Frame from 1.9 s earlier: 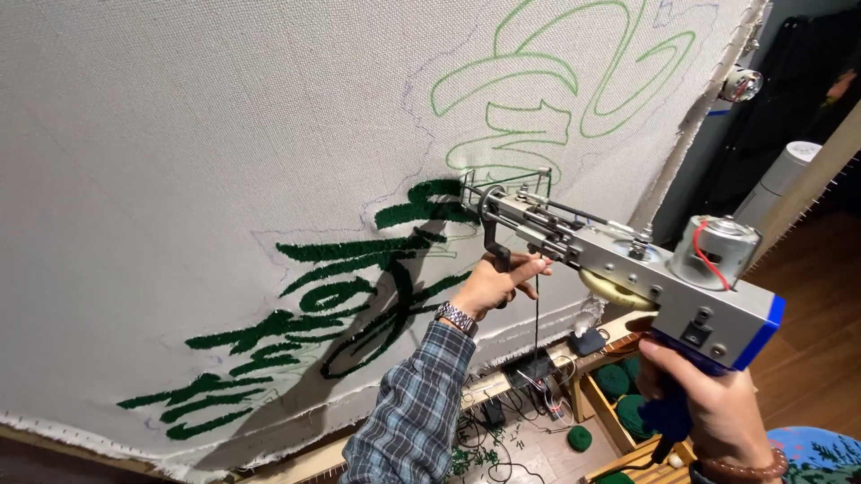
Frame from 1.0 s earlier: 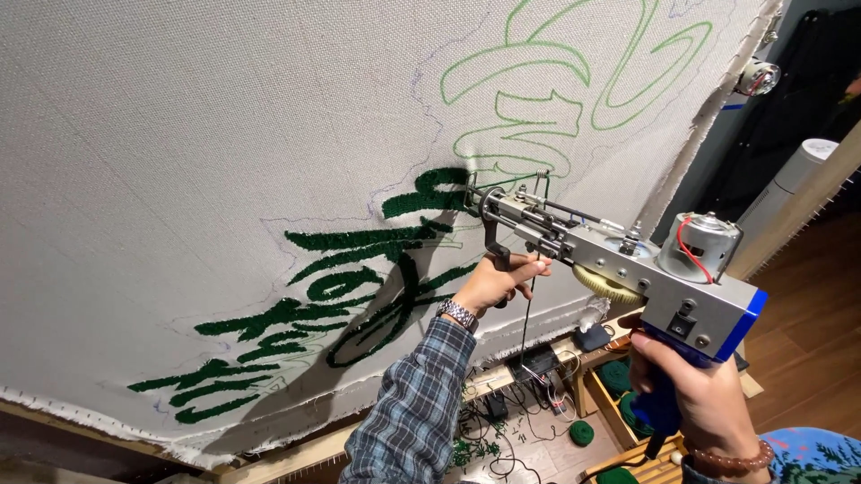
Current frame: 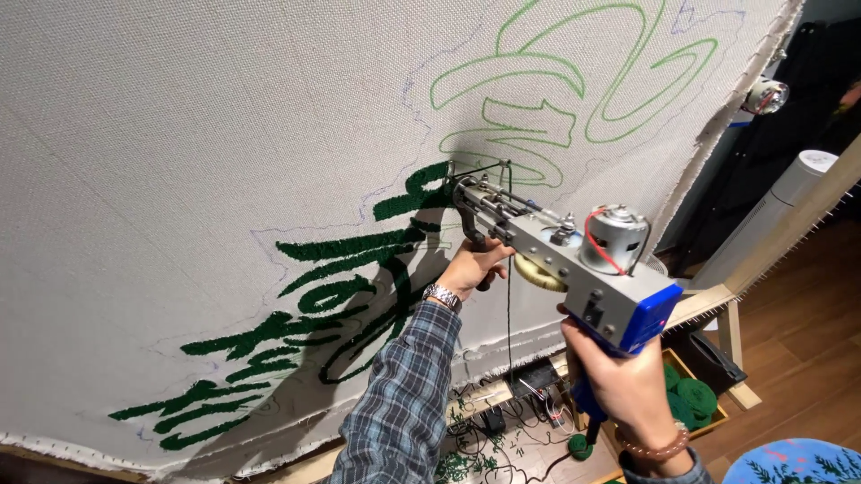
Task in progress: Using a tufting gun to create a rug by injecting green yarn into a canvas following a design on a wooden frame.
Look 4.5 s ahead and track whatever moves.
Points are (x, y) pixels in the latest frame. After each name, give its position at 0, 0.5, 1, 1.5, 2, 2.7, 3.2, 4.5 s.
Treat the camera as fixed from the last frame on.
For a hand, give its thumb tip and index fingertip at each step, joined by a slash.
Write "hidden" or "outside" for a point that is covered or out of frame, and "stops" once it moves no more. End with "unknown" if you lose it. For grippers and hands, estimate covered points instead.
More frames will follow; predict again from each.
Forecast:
silver and blue tufting gun: (562, 262) (546, 255) (554, 243) (580, 262) (659, 295) (613, 320) (558, 384) (535, 429)
green yarn strand: (510, 302) (502, 296) (518, 274) (521, 302) (543, 322) (518, 349) (486, 410) hidden
left hand: (516, 249)/(500, 252) (501, 236)/(500, 237) (501, 224)/(500, 233) (515, 239)/(503, 252) (567, 275)/(560, 286) (514, 303)/(515, 311) (473, 356)/(469, 365) (428, 424)/(420, 437)
right hand: (567, 334)/(579, 312) (548, 323)/(561, 304) (556, 315)/(564, 304) (585, 336)/(600, 311) (668, 381)/(681, 383) (665, 388)/(657, 378) (569, 335)/(538, 317) (591, 452)/(564, 441)

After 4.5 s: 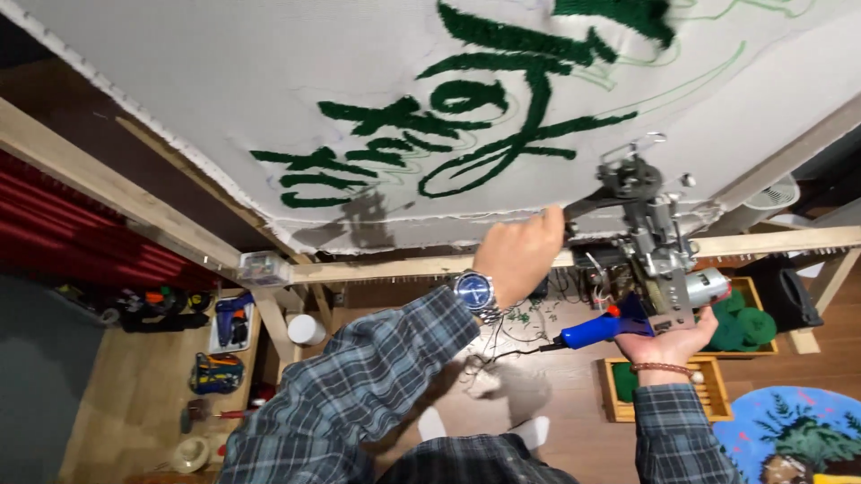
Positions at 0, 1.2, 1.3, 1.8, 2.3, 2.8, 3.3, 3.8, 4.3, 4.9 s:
silver and blue tufting gun: (662, 262) (634, 325) (632, 325) (591, 351) (548, 361) (520, 422) (507, 450) (513, 460) stops
left hand: (559, 226)/(547, 235) (561, 331)/(562, 328) (557, 332)/(557, 332) (508, 357)/(509, 352) (483, 371)/(473, 356) (456, 432)/(460, 423) (452, 475)/(449, 458) outside/(453, 468) outside (583, 391)/(582, 391)
right hand: (703, 302)/(671, 289) (731, 323)/(698, 310) (731, 324)/(700, 311) (682, 343)/(658, 336) (623, 354)/(611, 360) (594, 433)/(583, 424) (572, 449)/(577, 462) (579, 449)/(578, 463) (579, 444)/(582, 459) (587, 382)/(575, 377)

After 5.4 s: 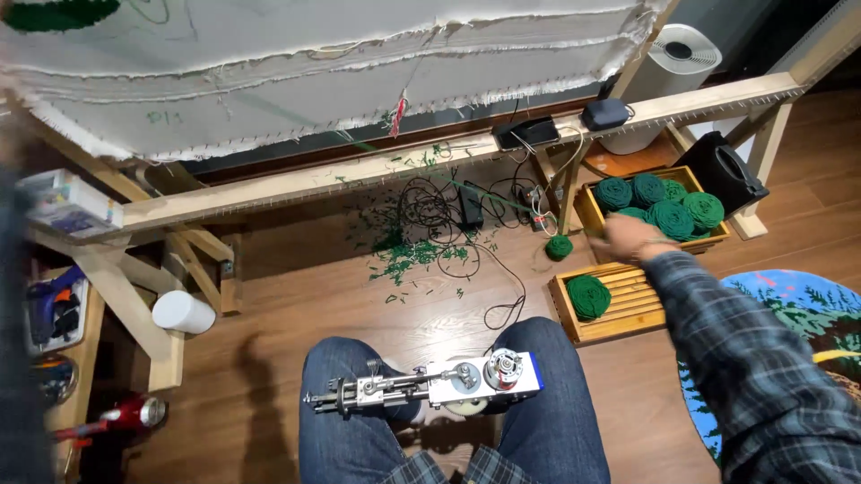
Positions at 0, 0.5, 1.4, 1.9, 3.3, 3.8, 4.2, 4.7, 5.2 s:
green yarn strand: (471, 188) (296, 245) (392, 127) (688, 96) (303, 80) (373, 86) (458, 100) (514, 76) (583, 41)
right hand: (591, 243)/(606, 250) (628, 52)/(618, 66) (616, 166)/(644, 182) (762, 46)/(734, 58) (598, 123)/(595, 136) (582, 135)/(609, 118) (458, 114)/(446, 97) (525, 51)/(515, 55) (574, 51)/(563, 50)

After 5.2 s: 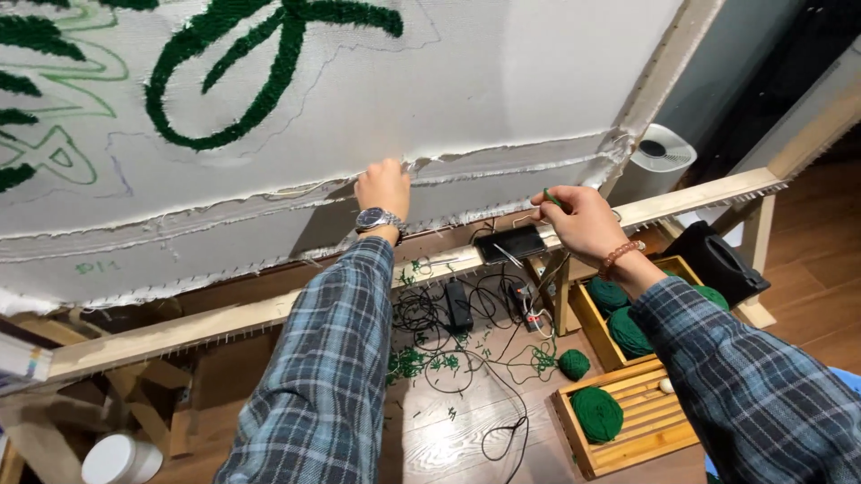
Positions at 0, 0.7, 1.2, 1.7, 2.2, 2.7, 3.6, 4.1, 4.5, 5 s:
green yarn strand: (549, 199) (449, 281) outside outside outside outside outside outside outside outside
wire yarn threader with red and white tag: hidden (356, 397) (306, 482) outside outside outside hidden hidden hidden hidden
left hand: (407, 180)/(399, 179) (442, 291)/(446, 272) outside outside outside outside outside outside outside outside
right hand: (541, 209)/(529, 206) (453, 286)/(441, 282) outside outside outside outside outside outside outside outside

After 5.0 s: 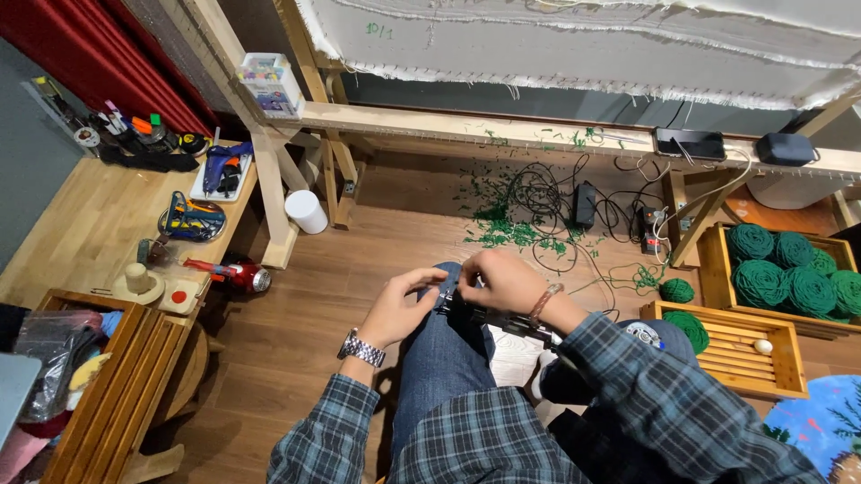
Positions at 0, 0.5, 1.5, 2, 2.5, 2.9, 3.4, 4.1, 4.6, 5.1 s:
silver and blue tufting gun: (525, 327) (525, 327) (525, 327) (525, 327) (525, 327) (525, 327) (525, 327) (525, 327) (544, 332) (550, 328)
green yarn strand: (460, 286) (482, 258) (486, 275) (468, 280) (454, 288) (448, 295) (428, 303) (498, 288) stops
wire yarn threader with red and white tag: hidden hidden hidden (431, 296) (421, 302) hidden hidden hidden (586, 284) hidden
left hand: (437, 293)/(446, 272) (464, 288)/(468, 279) (482, 284)/(481, 274) (457, 290)/(461, 290) (432, 312)/(434, 295) (437, 309)/(443, 297) (347, 317)/(351, 314) (448, 277)/(437, 248) (465, 332)/(466, 298) (476, 321)/(475, 299)
right hand: (456, 293)/(464, 291) (494, 262)/(482, 260) (491, 275)/(485, 274) (474, 287)/(469, 284) (464, 290)/(459, 286) (461, 295)/(456, 288) (460, 295)/(451, 276) (502, 213)/(495, 213) (663, 284)/(646, 271) (639, 373)/(639, 329)

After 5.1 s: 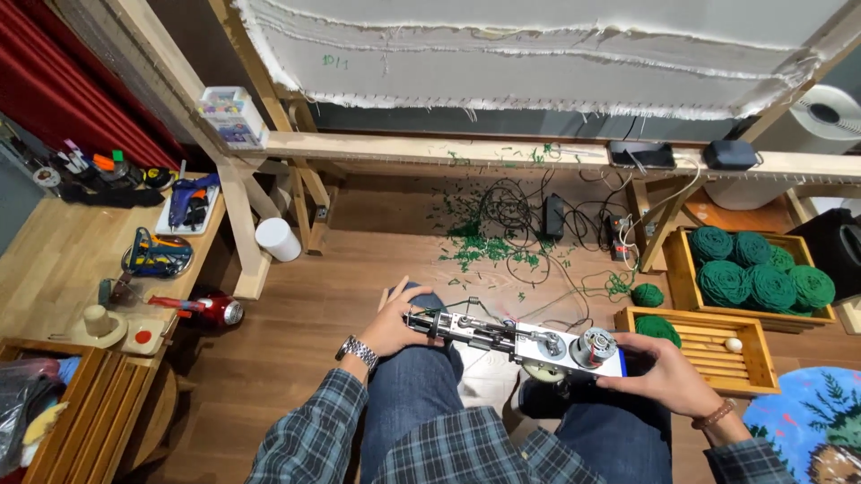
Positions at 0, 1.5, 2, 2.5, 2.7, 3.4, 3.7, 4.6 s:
silver and blue tufting gun: (522, 343) (568, 1) outside outside outside outside hidden hidden
green yarn strand: (471, 304) (418, 27) outside outside outside outside outside outside
left hand: (441, 342)/(441, 319) (436, 136)/(423, 125) unknown
right hand: (602, 383)/(602, 338) outside outside outside outside outside outside outside

